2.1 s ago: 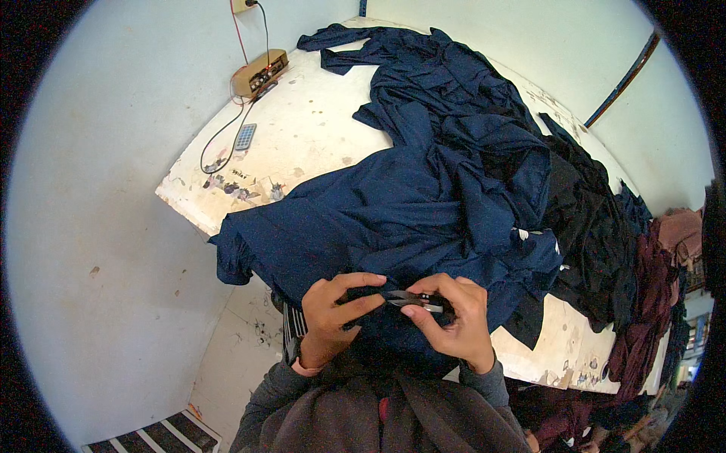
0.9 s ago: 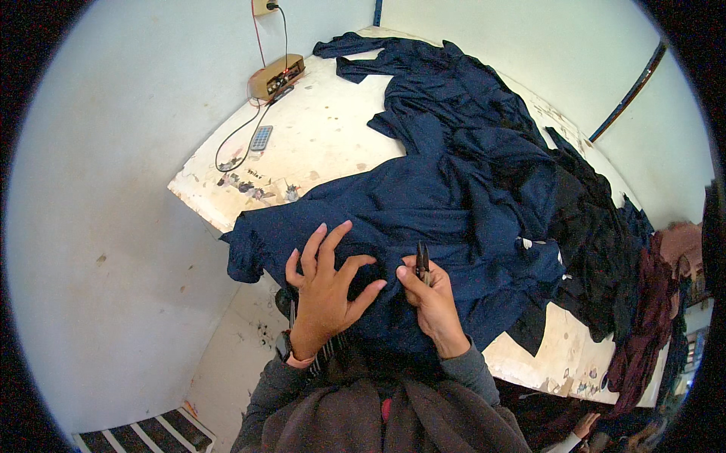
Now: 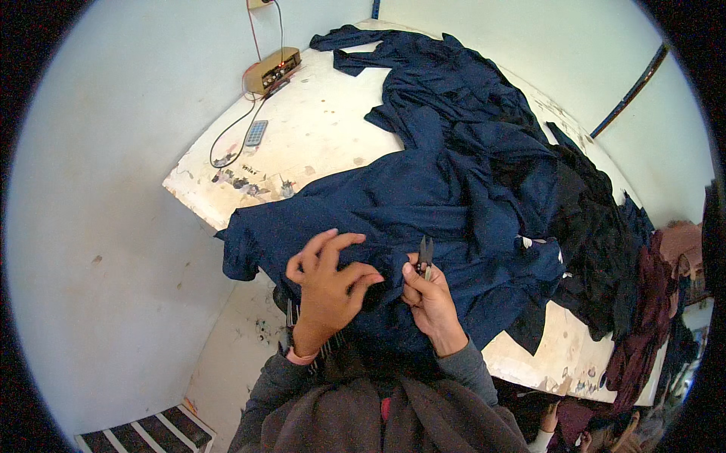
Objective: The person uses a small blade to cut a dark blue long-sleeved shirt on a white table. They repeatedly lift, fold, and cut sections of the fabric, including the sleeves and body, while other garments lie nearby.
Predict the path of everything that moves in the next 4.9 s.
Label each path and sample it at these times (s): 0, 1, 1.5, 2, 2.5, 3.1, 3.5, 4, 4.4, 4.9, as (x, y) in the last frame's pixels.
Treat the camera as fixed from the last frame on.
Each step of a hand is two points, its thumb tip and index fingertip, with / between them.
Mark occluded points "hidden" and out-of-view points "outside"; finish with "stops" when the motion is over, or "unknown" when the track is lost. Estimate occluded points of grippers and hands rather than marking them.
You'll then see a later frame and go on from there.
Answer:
small metal thread snips: (425, 257) (377, 279) (410, 266) (428, 291) (440, 325) (421, 286) (419, 283) (415, 295) (440, 293) (431, 337)
left hand: (377, 276)/(368, 274) (354, 271)/(362, 276) (349, 322)/(352, 319) (390, 284)/(384, 272) (386, 283)/(382, 271) (387, 286)/(386, 274) (389, 287)/(388, 273) (397, 297)/(398, 280) (390, 291)/(387, 272) (384, 288)/(382, 272)
right hand: (405, 263)/(404, 258) (378, 289)/(388, 279) (387, 271)/(391, 265) (401, 288)/(413, 280) (415, 319)/(421, 317) (415, 289)/(423, 279) (411, 285)/(419, 276) (400, 290)/(401, 278) (418, 282)/(418, 274) (406, 347)/(409, 328)

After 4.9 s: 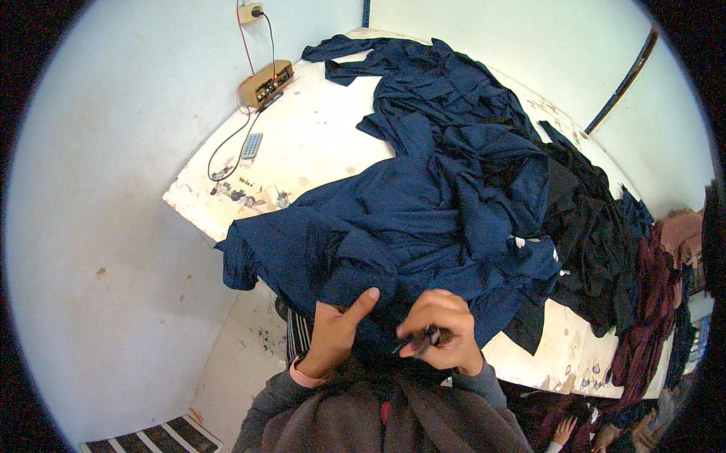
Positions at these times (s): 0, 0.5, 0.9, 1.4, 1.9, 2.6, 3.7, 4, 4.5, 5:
small metal thread snips: (422, 339) (436, 286) (392, 302) (417, 308) (403, 312) (411, 289) (409, 294) (409, 291) (436, 349) (397, 337)
left hand: (376, 293)/(374, 277) (359, 287)/(360, 273) (379, 310)/(380, 291) (337, 277)/(353, 270) (338, 267)/(345, 263) (356, 293)/(345, 262) (334, 282)/(342, 258) (336, 282)/(340, 256) (347, 282)/(335, 259) (367, 302)/(355, 272)
right hand: (398, 350)/(400, 330) (411, 285)/(415, 271) (394, 299)/(385, 280) (390, 313)/(385, 305) (404, 306)/(389, 295) (403, 295)/(412, 275) (403, 299)/(413, 286) (400, 294)/(409, 283) (408, 351)/(403, 347) (383, 329)/(375, 313)

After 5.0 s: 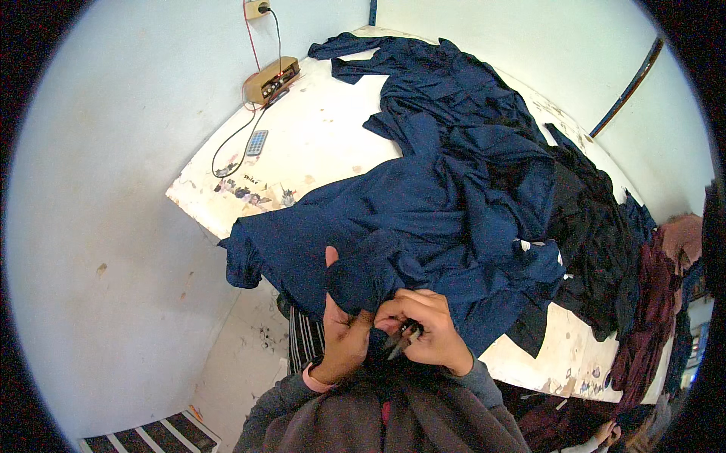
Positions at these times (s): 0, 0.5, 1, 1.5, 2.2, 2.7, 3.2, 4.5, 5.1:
small metal thread snips: (403, 339) (408, 296) (402, 293) (396, 292) (452, 324) (465, 297) (422, 298) (440, 280) (436, 295)
left hand: (373, 303)/(361, 273) (359, 291)/(353, 270) (372, 304)/(365, 279) (377, 311)/(374, 285) (338, 297)/(333, 269) (338, 300)/(332, 269) (325, 294)/(334, 266) (281, 252)/(306, 267) (373, 301)/(351, 283)
right hand: (388, 331)/(381, 315) (405, 305)/(414, 286) (400, 300)/(406, 282) (396, 299)/(403, 282) (413, 308)/(427, 313) (434, 275)/(435, 278) (409, 296)/(398, 294) (407, 279)/(417, 273) (409, 290)/(420, 283)

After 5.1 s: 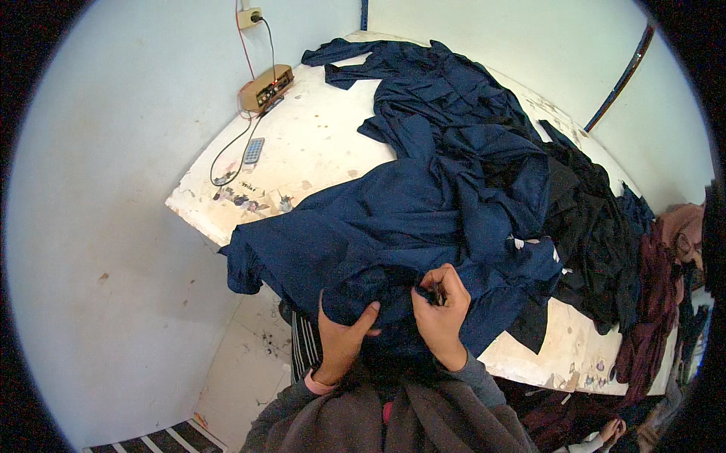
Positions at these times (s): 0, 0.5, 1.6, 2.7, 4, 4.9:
dark blue long-sleeved shirt: (397, 241) (399, 241) (394, 243) (398, 243) (402, 248) (420, 256)
small metal thread snips: (436, 294) (389, 333) (405, 305) hidden (405, 309) (604, 165)
left hand: (374, 302)/(352, 285) (324, 285)/(323, 276) (345, 296)/(338, 292) (363, 350)/(368, 337) (374, 267)/(372, 257) (271, 204)/(228, 164)
right hand: (409, 290)/(419, 282) (383, 325)/(379, 307) (417, 294)/(413, 285) (385, 359)/(374, 355) (403, 311)/(403, 298) (582, 157)/(570, 161)

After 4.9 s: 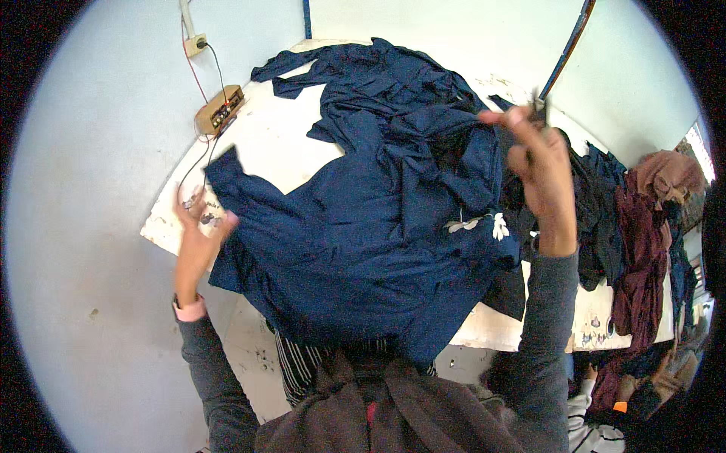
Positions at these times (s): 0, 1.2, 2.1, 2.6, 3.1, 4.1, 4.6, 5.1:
dark blue long-sleeved shirt: (369, 238) (376, 187) (363, 203) (345, 226) (348, 224) (355, 226) (362, 230) (352, 230)
small metal thread snips: (539, 113) (584, 171) (367, 253) (415, 313) (414, 290) (465, 226) (558, 384) (410, 297)
left hand: (230, 216)/(189, 185) (190, 148)/(188, 145) (350, 285)/(357, 272) (324, 272)/(309, 255) (294, 264)/(277, 248) (356, 264)/(366, 245) (326, 248)/(319, 227) (322, 258)/(326, 243)
right hand: (513, 111)/(504, 118) (575, 164)/(582, 163) (381, 258)/(382, 247) (409, 308)/(410, 298) (411, 290)/(416, 276) (467, 219)/(466, 203) (569, 434)/(604, 436) (405, 293)/(411, 250)

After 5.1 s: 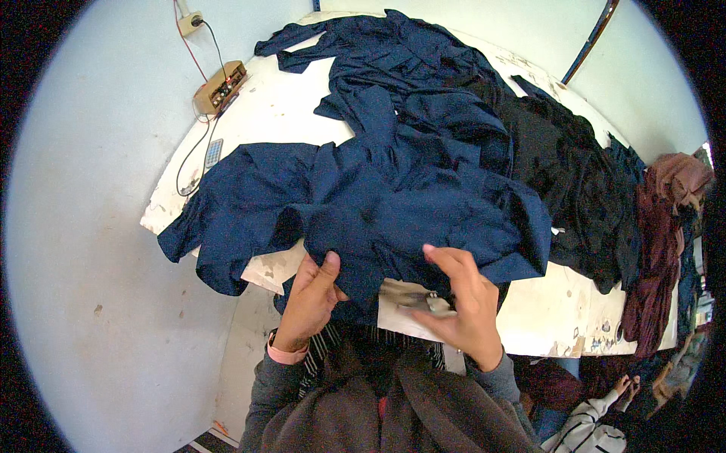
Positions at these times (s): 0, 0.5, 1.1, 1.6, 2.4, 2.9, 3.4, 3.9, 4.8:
dark blue long-sleeved shirt: (363, 221) (370, 215) (395, 243) (376, 217) (373, 216) (386, 209) (382, 209) (368, 216) (371, 219)
small metal thread snips: (424, 302) (491, 259) (500, 241) (506, 229) (512, 233) (509, 236) (418, 241) (452, 239) (416, 280)
left hand: (329, 253)/(334, 234) (348, 252)/(356, 225) (284, 239)/(283, 235) (247, 219)/(253, 233) (312, 220)/(300, 208) (374, 245)/(373, 226) (375, 245)/(375, 230) (389, 272)/(387, 270) (392, 279)/(386, 274)
right hand: (419, 296)/(428, 252) (467, 245)/(484, 232) (624, 325)/(631, 299) (490, 214)/(502, 231) (495, 217)/(506, 232) (492, 221)/(499, 226) (433, 247)/(425, 220) (431, 245)/(453, 225) (410, 282)/(428, 278)

